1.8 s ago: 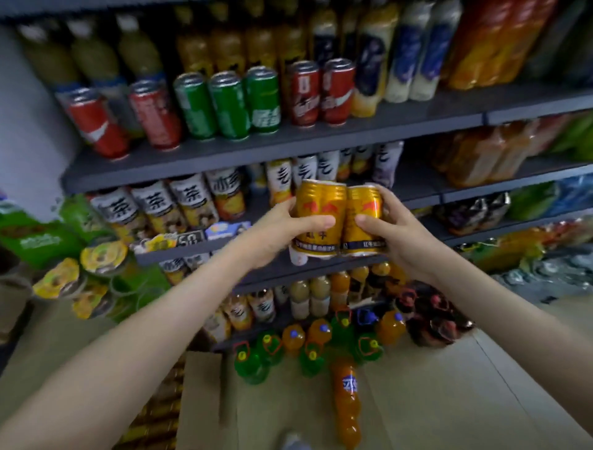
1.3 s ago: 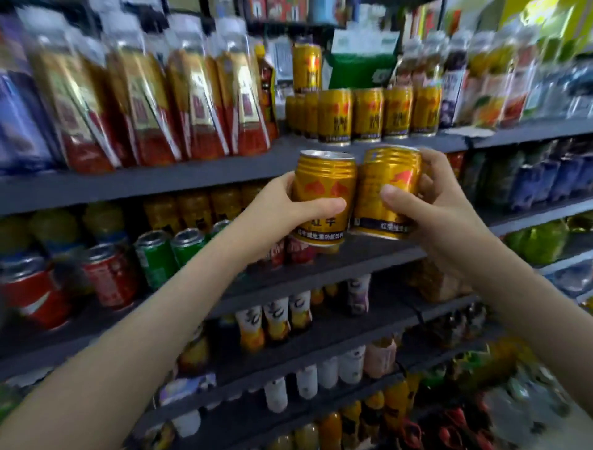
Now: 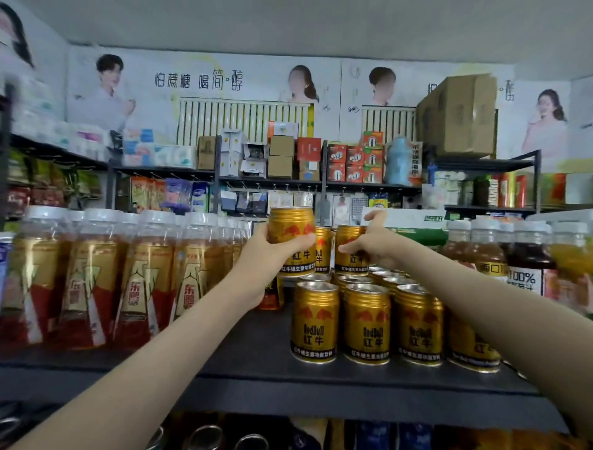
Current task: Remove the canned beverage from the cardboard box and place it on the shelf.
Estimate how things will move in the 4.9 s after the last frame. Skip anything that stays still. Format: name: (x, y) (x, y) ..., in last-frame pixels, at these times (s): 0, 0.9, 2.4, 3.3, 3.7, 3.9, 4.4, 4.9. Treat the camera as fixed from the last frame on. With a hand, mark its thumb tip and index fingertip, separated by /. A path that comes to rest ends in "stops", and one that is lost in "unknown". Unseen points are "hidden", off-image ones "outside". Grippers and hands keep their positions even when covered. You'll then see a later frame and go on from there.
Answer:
gold Red Bull can: (292, 241) (360, 228) (380, 251) stops
left hand: (320, 235)/(300, 220) (358, 241)/(323, 189) (335, 274)/(334, 245) unknown
right hand: (339, 256)/(358, 217) (350, 222)/(354, 214) (381, 264)/(396, 231) unknown

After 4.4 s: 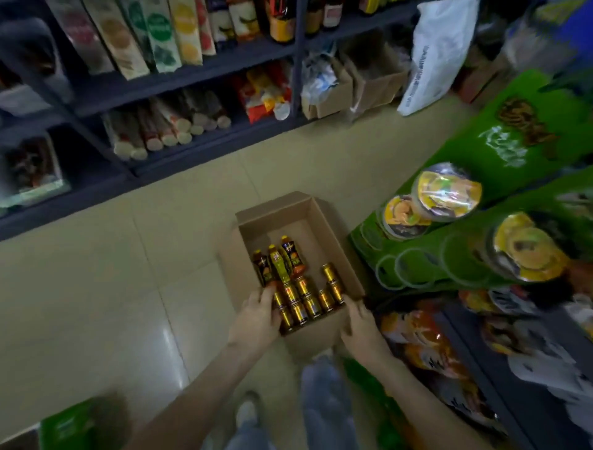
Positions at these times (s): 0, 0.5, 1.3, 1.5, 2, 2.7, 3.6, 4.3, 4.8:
gold Red Bull can: (303, 286) (303, 286) (300, 279) (298, 278) (297, 279) (287, 261) outside hidden hidden
gold Red Bull can: (330, 272) (330, 272) (330, 272) (330, 272) (327, 271) (315, 265) outside hidden hidden
left hand: (275, 307)/(272, 285) (289, 298)/(283, 280) (307, 294)/(293, 271) (308, 288)/(292, 269) (305, 286)/(290, 269) (297, 267)/(282, 256) outside unknown
right hand: (343, 329)/(343, 290) (308, 290)/(309, 274) (295, 285)/(299, 266) (298, 280)/(298, 264) (323, 277)/(334, 264) (303, 267)/(319, 257) outside unknown

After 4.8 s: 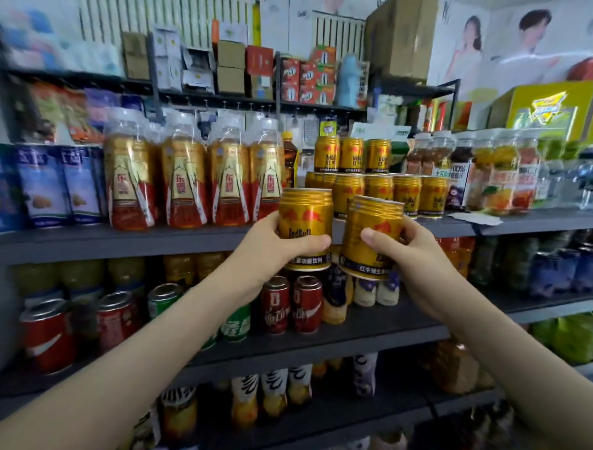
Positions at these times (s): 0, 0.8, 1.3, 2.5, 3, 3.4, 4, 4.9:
gold Red Bull can: (305, 228) (339, 137) (367, 138) (360, 140) (339, 154) (340, 153) (340, 151) hidden
gold Red Bull can: (372, 237) (417, 146) (426, 147) (401, 157) (402, 155) (402, 155) (402, 155) hidden
left hand: (334, 242)/(317, 214) (363, 141)/(345, 128) (387, 144)/(370, 131) (382, 145)/(358, 135) (356, 160)/(336, 149) (358, 162)/(335, 148) (365, 196)/(354, 164) outside
right hand: (362, 234)/(363, 213) (409, 141)/(413, 135) (420, 145)/(422, 139) (394, 157)/(402, 137) (379, 147)/(371, 129) (364, 186)/(352, 165) (374, 204)/(375, 168) outside

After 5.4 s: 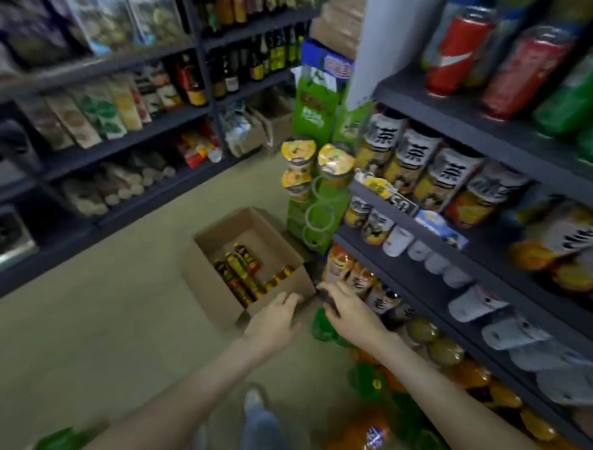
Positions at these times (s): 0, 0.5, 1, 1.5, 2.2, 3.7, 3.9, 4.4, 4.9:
gold Red Bull can: hidden (250, 284) (250, 284) (250, 284) (248, 277) (247, 273) (239, 264) (226, 196) (290, 203)
gold Red Bull can: hidden (280, 281) (280, 281) (280, 281) (280, 281) (269, 273) (261, 260) (250, 207) (322, 224)
left hand: (302, 316)/(301, 293) (215, 286)/(216, 272) (224, 258)/(219, 251) (238, 283)/(230, 272) (237, 284)/(233, 274) (256, 275)/(241, 267) (247, 266)/(233, 257) (229, 206)/(226, 186) (293, 223)/(302, 183)
right hand: (324, 301)/(316, 282) (278, 277)/(276, 257) (276, 251)/(274, 239) (253, 276)/(250, 266) (245, 285)/(248, 269) (270, 277)/(261, 271) (258, 264)/(254, 254) (245, 203)/(249, 192) (310, 212)/(326, 206)

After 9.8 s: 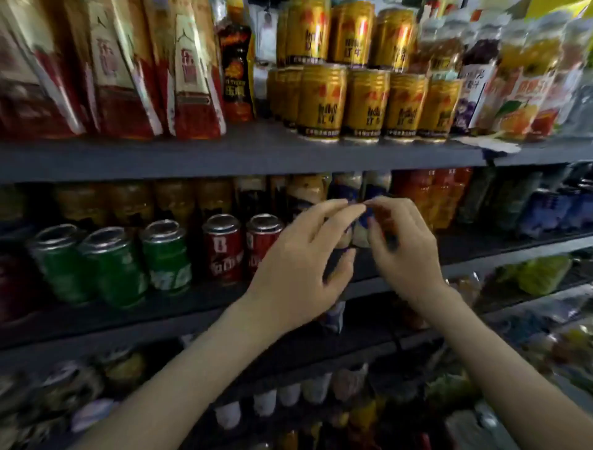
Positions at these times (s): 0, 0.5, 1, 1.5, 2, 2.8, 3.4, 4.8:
left hand: (352, 247)/(358, 206) outside outside outside outside outside outside outside
right hand: (373, 217)/(368, 202) outside outside outside outside outside outside outside

